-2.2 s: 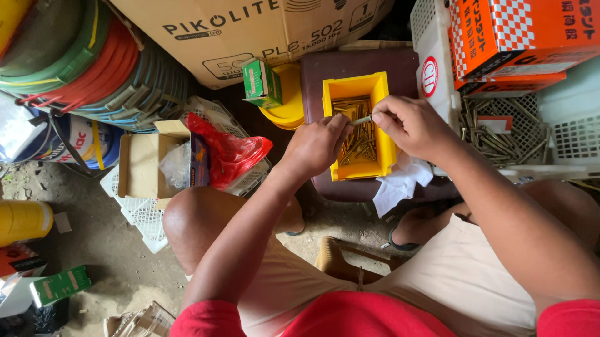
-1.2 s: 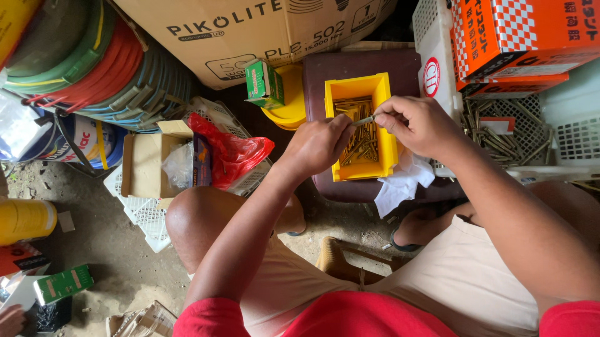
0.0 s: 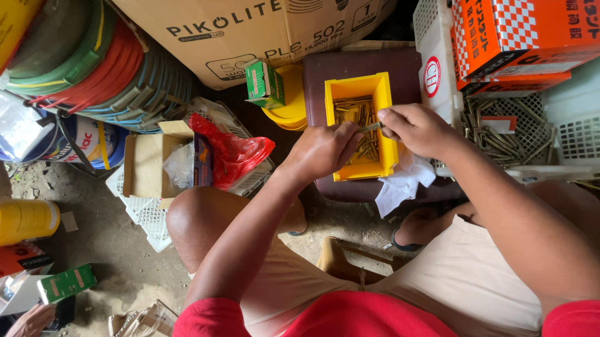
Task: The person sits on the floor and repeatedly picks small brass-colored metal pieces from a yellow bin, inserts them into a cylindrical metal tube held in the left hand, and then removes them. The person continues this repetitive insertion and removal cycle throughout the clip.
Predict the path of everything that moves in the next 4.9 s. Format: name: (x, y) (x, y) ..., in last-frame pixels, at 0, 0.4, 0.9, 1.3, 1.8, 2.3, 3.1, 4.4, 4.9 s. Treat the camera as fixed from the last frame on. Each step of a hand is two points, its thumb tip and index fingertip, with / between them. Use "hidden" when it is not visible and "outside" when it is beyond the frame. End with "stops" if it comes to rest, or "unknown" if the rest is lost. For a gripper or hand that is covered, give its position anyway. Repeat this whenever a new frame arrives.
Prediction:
metal sleeve anchor bolt: (370, 126) (370, 127) (374, 131) (363, 123) (364, 121) (370, 116) (385, 106) (482, 116) (500, 122)
left hand: (359, 135)/(355, 134) (360, 138)/(355, 133) (364, 141)/(355, 137) (355, 132)/(350, 129) (353, 133)/(352, 126) (360, 127)/(360, 115) (372, 111)/(377, 102) (480, 124)/(481, 115) (365, 101)/(367, 91)
right hand: (382, 109)/(395, 138) (380, 112)/(391, 140) (378, 108)/(383, 123) (379, 125)/(377, 115) (378, 123)/(381, 114) (378, 123)/(382, 106) (403, 97)/(404, 112) (497, 114)/(493, 113) (511, 110)/(511, 104)

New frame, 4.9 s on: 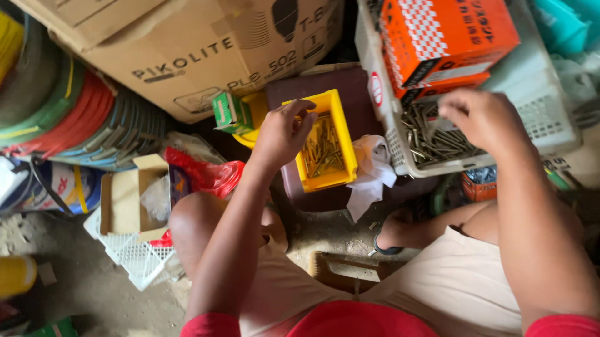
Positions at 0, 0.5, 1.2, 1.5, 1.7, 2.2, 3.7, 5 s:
left hand: (313, 116)/(314, 108) (257, 128)/(259, 121) (268, 136)/(265, 126) (272, 137)/(269, 127) (270, 137)/(269, 127) (275, 137)/(272, 128) (290, 138)/(289, 129) (315, 136)/(319, 132)
right hand: (443, 110)/(443, 105) (409, 95)/(414, 88) (317, 123)/(315, 120) (323, 128)/(323, 128) (313, 124)/(315, 124) (314, 122)/(310, 121) (328, 143)/(335, 145) (358, 96)/(348, 83)

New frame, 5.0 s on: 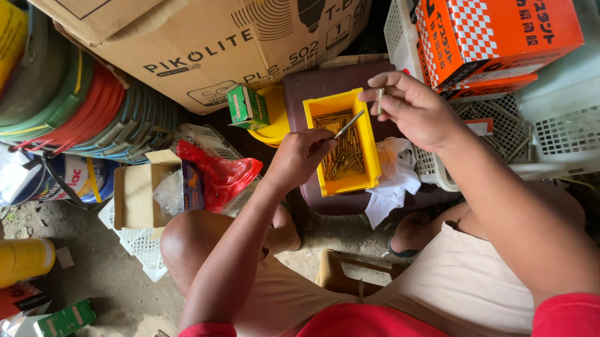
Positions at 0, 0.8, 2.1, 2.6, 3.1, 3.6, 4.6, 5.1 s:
threaded metal bolt: (349, 124) (345, 134) (310, 113) (305, 111) (309, 112) (340, 136) (330, 140) (333, 142)
brass-colored metal sleeve: (380, 100) (358, 117) hidden hidden hidden hidden hidden hidden
brass-colored metal sleeve: hidden hidden hidden hidden hidden (362, 115) (337, 133) (341, 132)
left hand: (331, 144)/(336, 138) (337, 144)/(342, 134) (304, 125)/(311, 122) (298, 122)/(306, 118) (302, 125)/(311, 120) (331, 145)/(340, 142) (329, 143)/(337, 140) (326, 148)/(341, 147)
right hand: (381, 101)/(370, 85) (362, 117)/(350, 112) (342, 119)/(340, 121) (349, 138)/(355, 140) (339, 126)/(329, 120) (368, 112)/(368, 95) (341, 138)/(343, 111) (343, 130)/(340, 126)

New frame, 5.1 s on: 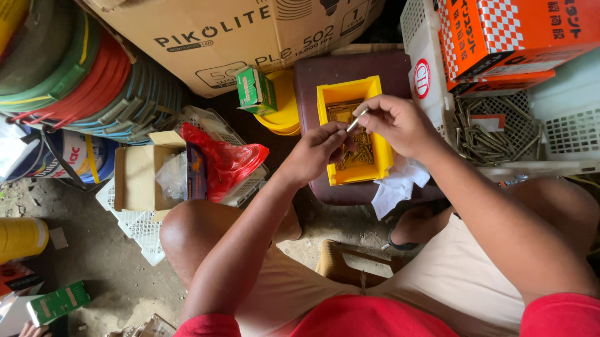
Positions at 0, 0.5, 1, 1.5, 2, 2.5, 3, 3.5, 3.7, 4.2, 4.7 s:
threaded metal bolt: (349, 129) (328, 96) (325, 93) (328, 95) (328, 96) (338, 106) (353, 123) (350, 118) (341, 106) (335, 103) (336, 104)
short shiny metal sleeve: hidden hidden hidden hidden hidden (370, 100) (368, 112) (353, 115) (341, 105) (336, 102) (337, 103)
left hand: (341, 134)/(357, 135) (318, 109)/(329, 110) (318, 108)/(328, 105) (319, 109)/(330, 106) (319, 111)/(329, 108) (328, 117)/(339, 116) (344, 129)/(354, 127) (341, 125)/(352, 127) (329, 117)/(342, 119) (325, 114)/(334, 118) (326, 114)/(334, 117)
right hand: (361, 117)/(357, 113) (355, 140)/(355, 142) (352, 123)/(349, 128) (352, 137)/(354, 141) (348, 135)/(345, 137) (379, 96)/(375, 87) (371, 113)/(374, 96) (359, 126)/(358, 93) (371, 106)/(368, 96) (353, 141)/(356, 144) (351, 129)/(356, 138)

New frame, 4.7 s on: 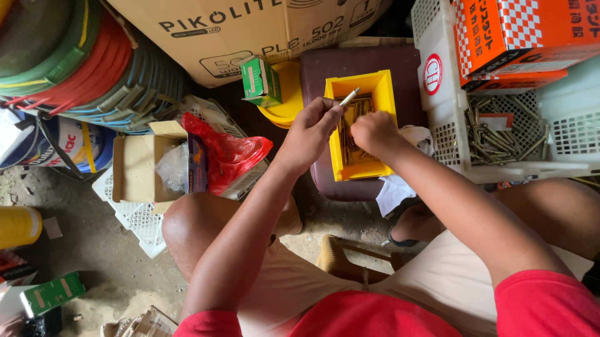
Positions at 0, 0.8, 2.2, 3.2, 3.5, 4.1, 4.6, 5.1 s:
short shiny metal sleeve: (349, 97) (351, 98) (351, 102) (354, 109) (354, 109) (349, 103) (340, 95) (340, 96)
right hand: (358, 125)/(362, 134) (361, 135)/(363, 142) (363, 132)/(365, 139) (363, 101)/(361, 105) (364, 103)/(359, 106) (367, 94)/(363, 90) (365, 140)/(366, 146) (365, 143)/(366, 150)

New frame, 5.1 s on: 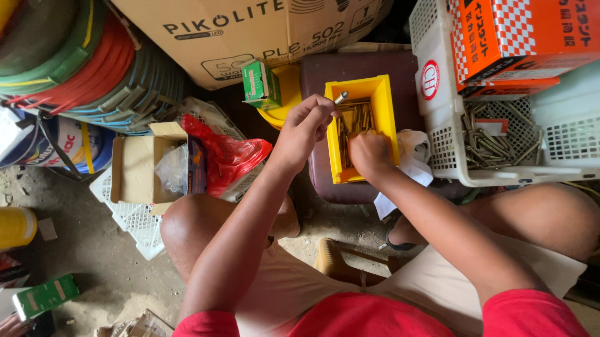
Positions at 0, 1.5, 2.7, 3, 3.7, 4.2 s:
threaded metal bolt: (339, 98) (375, 127) (378, 129) (379, 129) (375, 127) (374, 126)
short shiny metal sleeve: (339, 98) (375, 127) (378, 129) (379, 129) (375, 127) (374, 126)
left hand: (330, 107)/(340, 114) (364, 130)/(362, 135) (362, 130)/(362, 137) (363, 131)/(363, 139) (363, 132)/(361, 130) (361, 130)/(358, 128)
right hand: (363, 146)/(363, 153) (390, 126)/(388, 117) (393, 126)/(390, 120) (394, 128)/(394, 123) (389, 127)/(391, 120) (389, 129)/(391, 117)

